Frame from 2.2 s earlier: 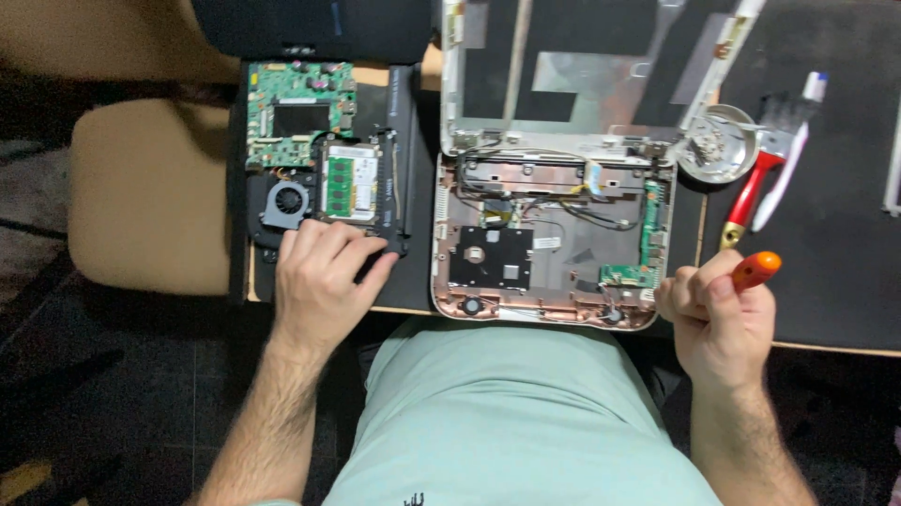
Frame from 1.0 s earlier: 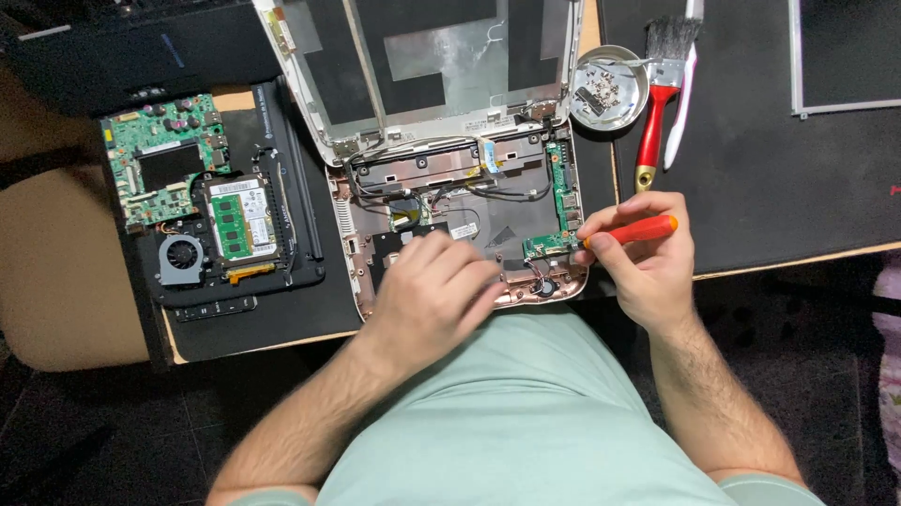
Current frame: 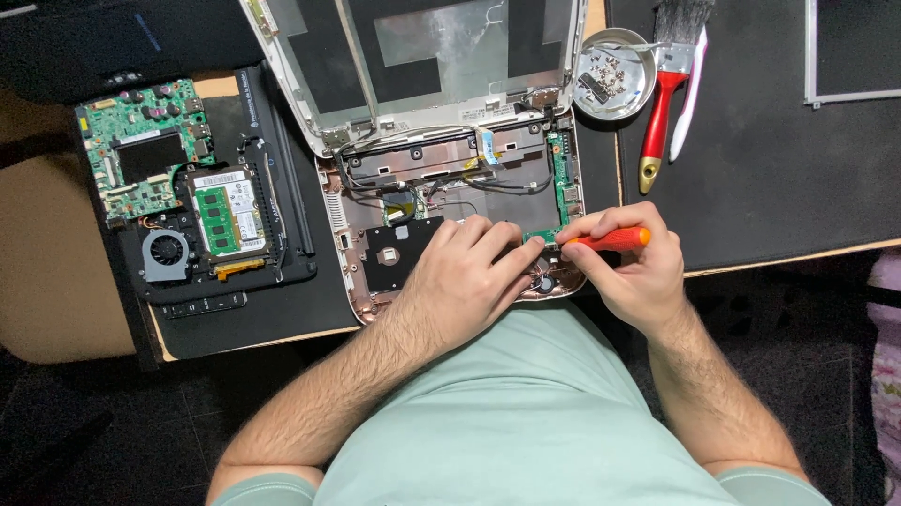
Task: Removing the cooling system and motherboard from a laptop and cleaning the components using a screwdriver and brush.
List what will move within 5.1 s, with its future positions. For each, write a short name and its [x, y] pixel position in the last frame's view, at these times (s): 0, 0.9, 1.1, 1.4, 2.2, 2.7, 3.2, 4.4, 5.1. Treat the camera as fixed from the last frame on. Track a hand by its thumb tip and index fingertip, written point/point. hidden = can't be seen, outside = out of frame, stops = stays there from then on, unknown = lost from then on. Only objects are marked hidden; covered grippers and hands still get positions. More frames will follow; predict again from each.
orange-red screwdriver: [608, 242] [605, 254] [596, 259] [591, 262] [594, 261] [598, 255] [602, 253] [586, 253] [580, 251]
left hand: [530, 272]/[537, 242] [533, 258]/[532, 254] [533, 259]/[526, 257] [529, 255]/[518, 259] [521, 250]/[512, 251] [524, 249]/[524, 238] [515, 251]/[520, 236] [527, 248]/[521, 240] [524, 250]/[517, 242]
right hand: [563, 241]/[594, 235] [565, 254]/[602, 238] [558, 258]/[592, 241] [560, 260]/[585, 248] [561, 258]/[592, 245] [565, 252]/[598, 238] [571, 248]/[601, 236] [573, 269]/[583, 241] [579, 270]/[579, 228]

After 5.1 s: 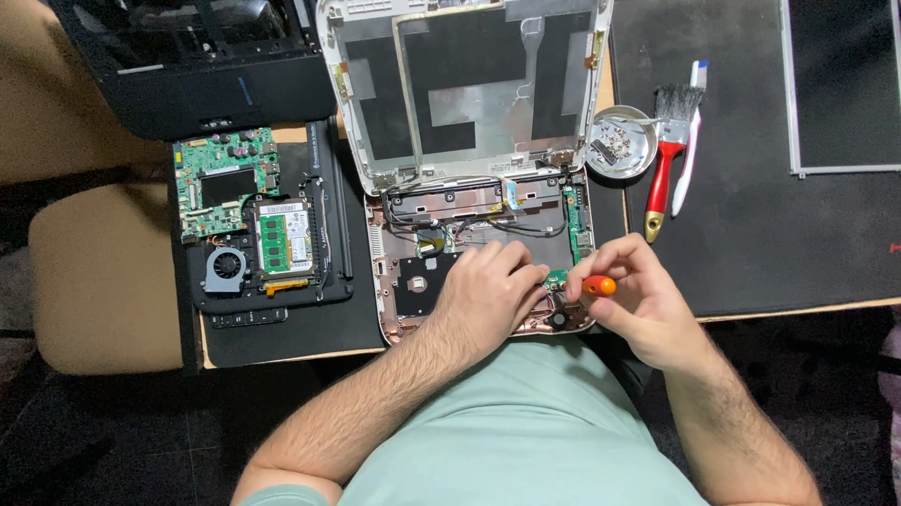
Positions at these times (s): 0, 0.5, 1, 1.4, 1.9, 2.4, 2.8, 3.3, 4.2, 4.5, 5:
orange-red screwdriver: [593, 285] [586, 279] [597, 270] [602, 275] [603, 276] [593, 300] [594, 291] [607, 267] [597, 281] [587, 302] [623, 296]
left hand: [541, 285]/[535, 278] [541, 286]/[535, 279] [541, 287]/[536, 278] [542, 286]/[537, 279] [541, 286]/[536, 279] [542, 288]/[535, 280] [542, 286]/[535, 277] [542, 287]/[538, 276] [541, 290]/[536, 279] [543, 280]/[529, 282] [546, 279]/[543, 302]
right hand: [591, 301]/[591, 266] [600, 281]/[575, 271] [594, 284]/[583, 239] [593, 281]/[588, 243] [594, 280]/[586, 247] [588, 321]/[588, 279] [583, 302]/[591, 276] [615, 270]/[606, 233] [592, 288]/[584, 252] [579, 309]/[568, 291] [624, 298]/[622, 279]

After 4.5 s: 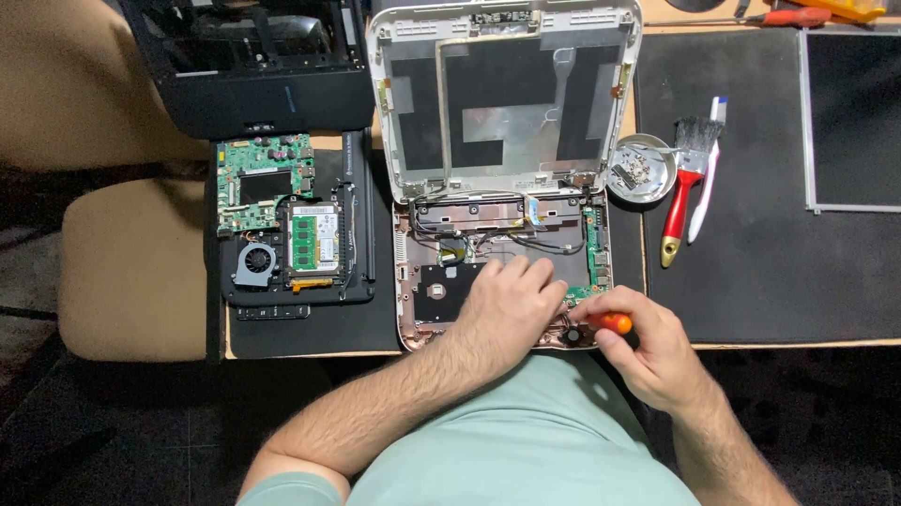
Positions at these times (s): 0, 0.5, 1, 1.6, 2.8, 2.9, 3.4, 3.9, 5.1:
orange-red screwdriver: [605, 320] [641, 317] [655, 306] [637, 311] [611, 316] [613, 306] [631, 300] [645, 305] [707, 144]
left hand: [562, 297]/[548, 299] [565, 296]/[561, 318] [565, 302]/[564, 303] [568, 306]/[568, 291] stops
right hand: [597, 326]/[587, 308] [643, 319]/[641, 301] [631, 306]/[654, 280] [611, 308]/[646, 276] [594, 332]/[621, 289] [601, 316]/[613, 292] [642, 307]/[630, 272] [645, 308]/[642, 284] [692, 141]/[693, 141]

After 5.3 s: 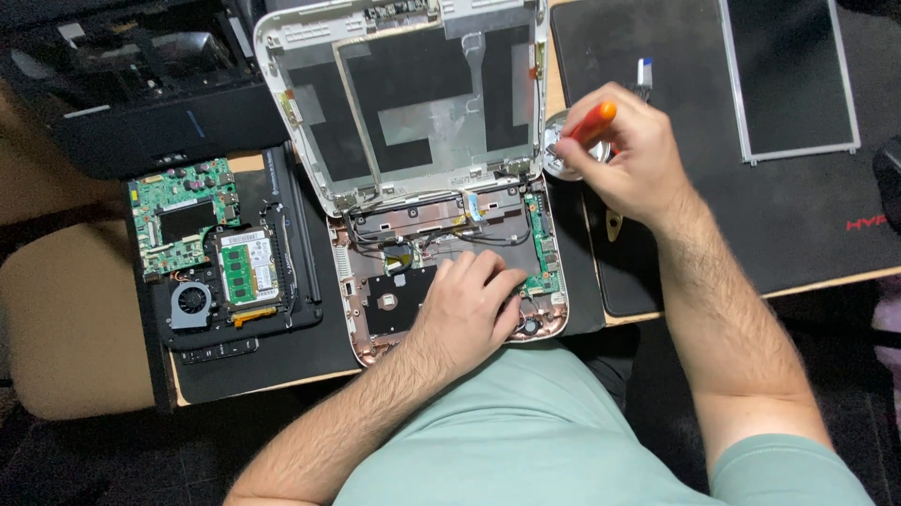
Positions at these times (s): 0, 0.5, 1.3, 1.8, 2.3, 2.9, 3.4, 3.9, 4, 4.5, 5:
orange-red screwdriver: [588, 126] [569, 167] [566, 174] [565, 171] [560, 177] [570, 174] [560, 169] [565, 172] [562, 171] [552, 163] [560, 156]
right hand: [554, 140]/[569, 134] [545, 173]/[560, 152] [544, 178]/[549, 163] [543, 174]/[546, 158] [572, 175]/[557, 139] [575, 177]/[575, 157] [582, 156]/[552, 158] [571, 184]/[556, 144] [568, 174]/[556, 154] [562, 162]/[535, 136] [567, 159]/[546, 138]

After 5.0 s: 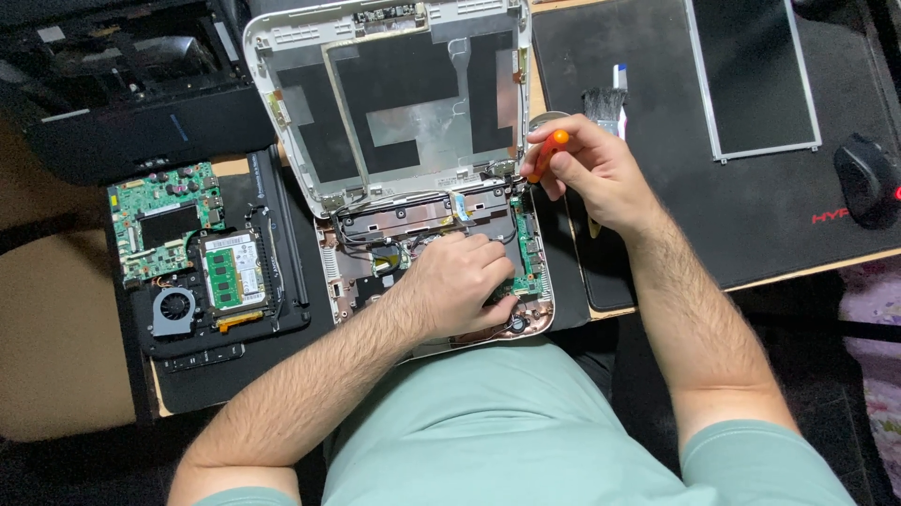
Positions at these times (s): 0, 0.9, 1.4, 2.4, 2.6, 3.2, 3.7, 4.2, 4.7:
orange-red screwdriver: [545, 155] [614, 114] [613, 104] [590, 241] [540, 247] [407, 281] [300, 310] [267, 331] [279, 338]
L-shaped green port circuit board: [531, 252] [531, 252] [540, 245] [494, 299] [452, 314] [336, 356] [211, 363] [175, 362] [187, 366]
left hand: [512, 297]/[498, 278] [513, 297]/[501, 278] [519, 285]/[507, 271] [451, 339]/[452, 323] [409, 349]/[412, 342] [293, 357]/[298, 351] [191, 361]/[169, 348] [155, 356]/[140, 343] [153, 352]/[130, 350]
right hand: [552, 157]/[531, 137] [640, 102]/[616, 91] [584, 114]/[593, 110] [517, 288]/[570, 269] [485, 296]/[523, 275] [382, 341]/[374, 311] [294, 374]/[309, 347] [258, 392]/[275, 362] [274, 396]/[291, 373]

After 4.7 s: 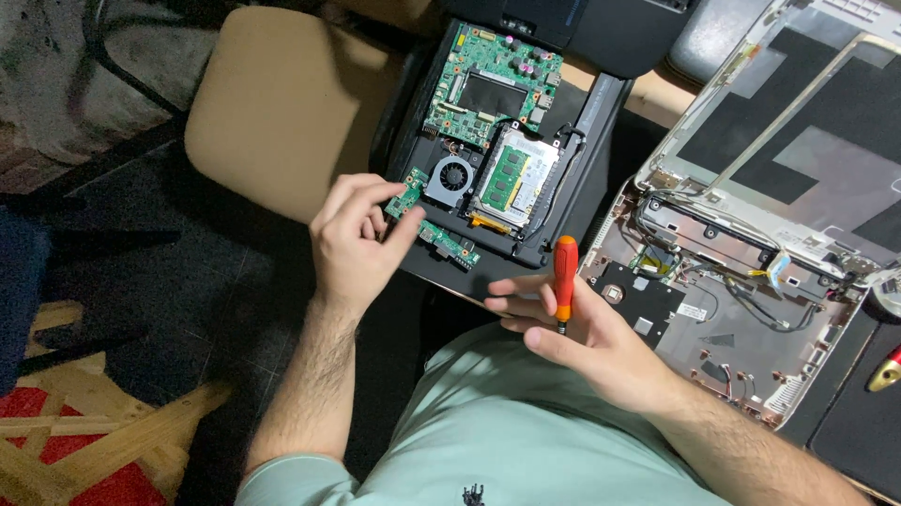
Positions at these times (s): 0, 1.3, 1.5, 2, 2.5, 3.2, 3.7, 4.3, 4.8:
orange-red screwdriver: [563, 284] [713, 378] [880, 420] outside outside outside outside outside outside
L-shaped green port circuit board: [432, 236] [436, 212] stops
white laptop shell with hinged lid: [802, 146] [802, 146] [802, 146] [802, 146] [802, 146] [802, 146] [802, 146] [878, 226] [718, 339]
left hand: [415, 205]/[405, 193] [449, 223]/[428, 194] [528, 279]/[521, 280] [640, 281]/[639, 261] [658, 277]/[647, 260] [631, 268]/[633, 267] [709, 95]/[691, 38] [715, 187]/[725, 173] [648, 360]/[627, 315]
right hand: [530, 332]/[550, 321] [657, 384]/[683, 403] [861, 415]/[821, 423] [880, 404]/[845, 420] [879, 388]/[826, 406] [883, 389]/[860, 386] outside outside outside

